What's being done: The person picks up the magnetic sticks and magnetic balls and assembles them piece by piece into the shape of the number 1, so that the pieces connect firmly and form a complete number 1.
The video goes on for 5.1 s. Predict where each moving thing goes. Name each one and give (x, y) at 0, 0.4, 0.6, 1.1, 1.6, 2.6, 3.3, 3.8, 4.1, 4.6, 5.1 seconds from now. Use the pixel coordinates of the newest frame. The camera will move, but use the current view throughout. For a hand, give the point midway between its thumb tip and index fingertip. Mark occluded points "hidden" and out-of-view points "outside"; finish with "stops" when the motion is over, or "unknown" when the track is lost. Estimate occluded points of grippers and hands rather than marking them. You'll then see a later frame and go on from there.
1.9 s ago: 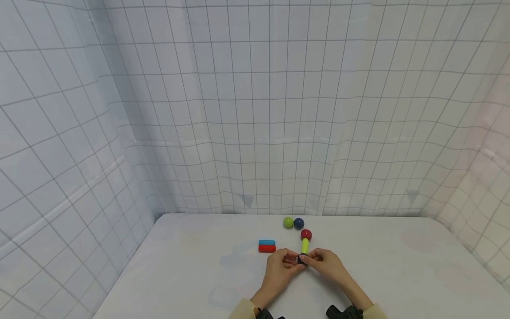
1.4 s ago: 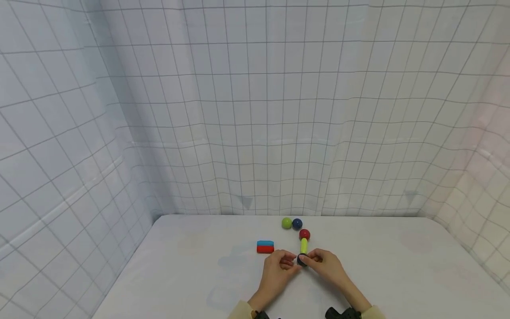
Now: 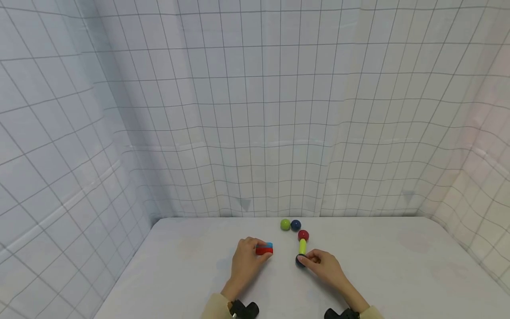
red magnetic stick: (265, 251) (265, 251) (265, 251) (266, 252) (266, 256) (273, 261) (277, 264) (282, 266) (286, 267) (288, 268) (289, 272)
left hand: (260, 249) (260, 249) (260, 250) (260, 252) (260, 255) (267, 264) (272, 267) (276, 269) (279, 270) stops

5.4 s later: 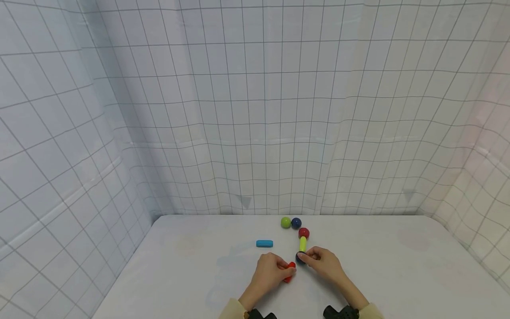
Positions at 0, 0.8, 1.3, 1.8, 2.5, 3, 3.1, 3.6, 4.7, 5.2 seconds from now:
red magnetic stick: (290, 270) (294, 274) (295, 275) (297, 275) (299, 274) (299, 274) (299, 274) (300, 274) (302, 271) (302, 270)
left hand: (284, 270) (288, 271) (290, 270) (292, 269) stops

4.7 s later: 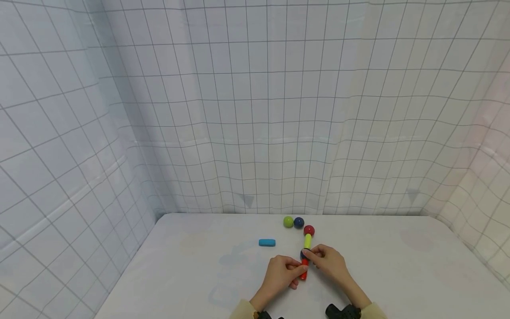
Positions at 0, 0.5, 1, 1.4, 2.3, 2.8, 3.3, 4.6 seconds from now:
left hand: (298, 267) (297, 267) (286, 255) (279, 241) (279, 218) (282, 219) (283, 220) (279, 224)

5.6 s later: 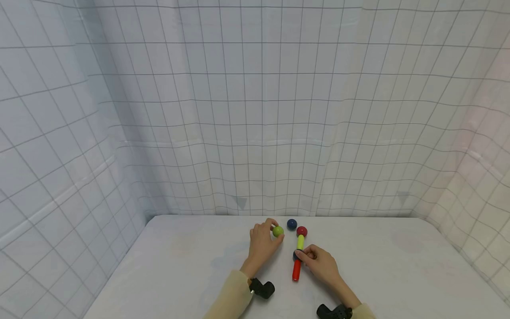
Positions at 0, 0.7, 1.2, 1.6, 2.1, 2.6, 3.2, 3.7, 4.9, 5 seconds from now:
green magnetic ball: (278, 231) (280, 245) (283, 257) (283, 262) (283, 267) (284, 273) (285, 276) (286, 278) stops
left hand: (272, 231) (276, 244) (277, 256) (277, 262) (277, 268) (279, 273) (279, 277) (280, 278) (282, 281) (283, 281)

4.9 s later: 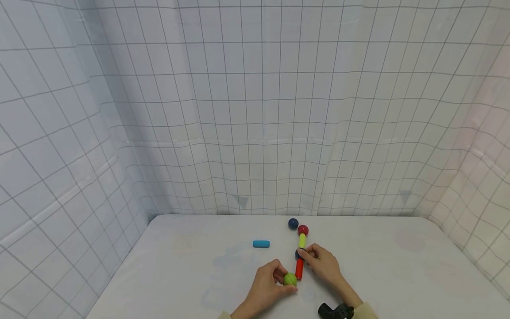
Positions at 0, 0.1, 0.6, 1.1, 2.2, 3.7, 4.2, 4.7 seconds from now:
green magnetic ball: (290, 279) (290, 280) (291, 281) (293, 282) (295, 283) (298, 285) stops
left hand: (284, 280) (284, 281) (286, 282) (287, 283) (288, 285) (292, 287) stops

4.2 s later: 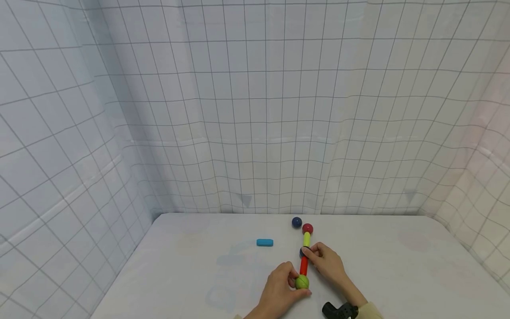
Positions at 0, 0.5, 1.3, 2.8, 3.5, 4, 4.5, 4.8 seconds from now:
left hand: (296, 284) (297, 284) (297, 282) (283, 261) (264, 243) (263, 242) stops

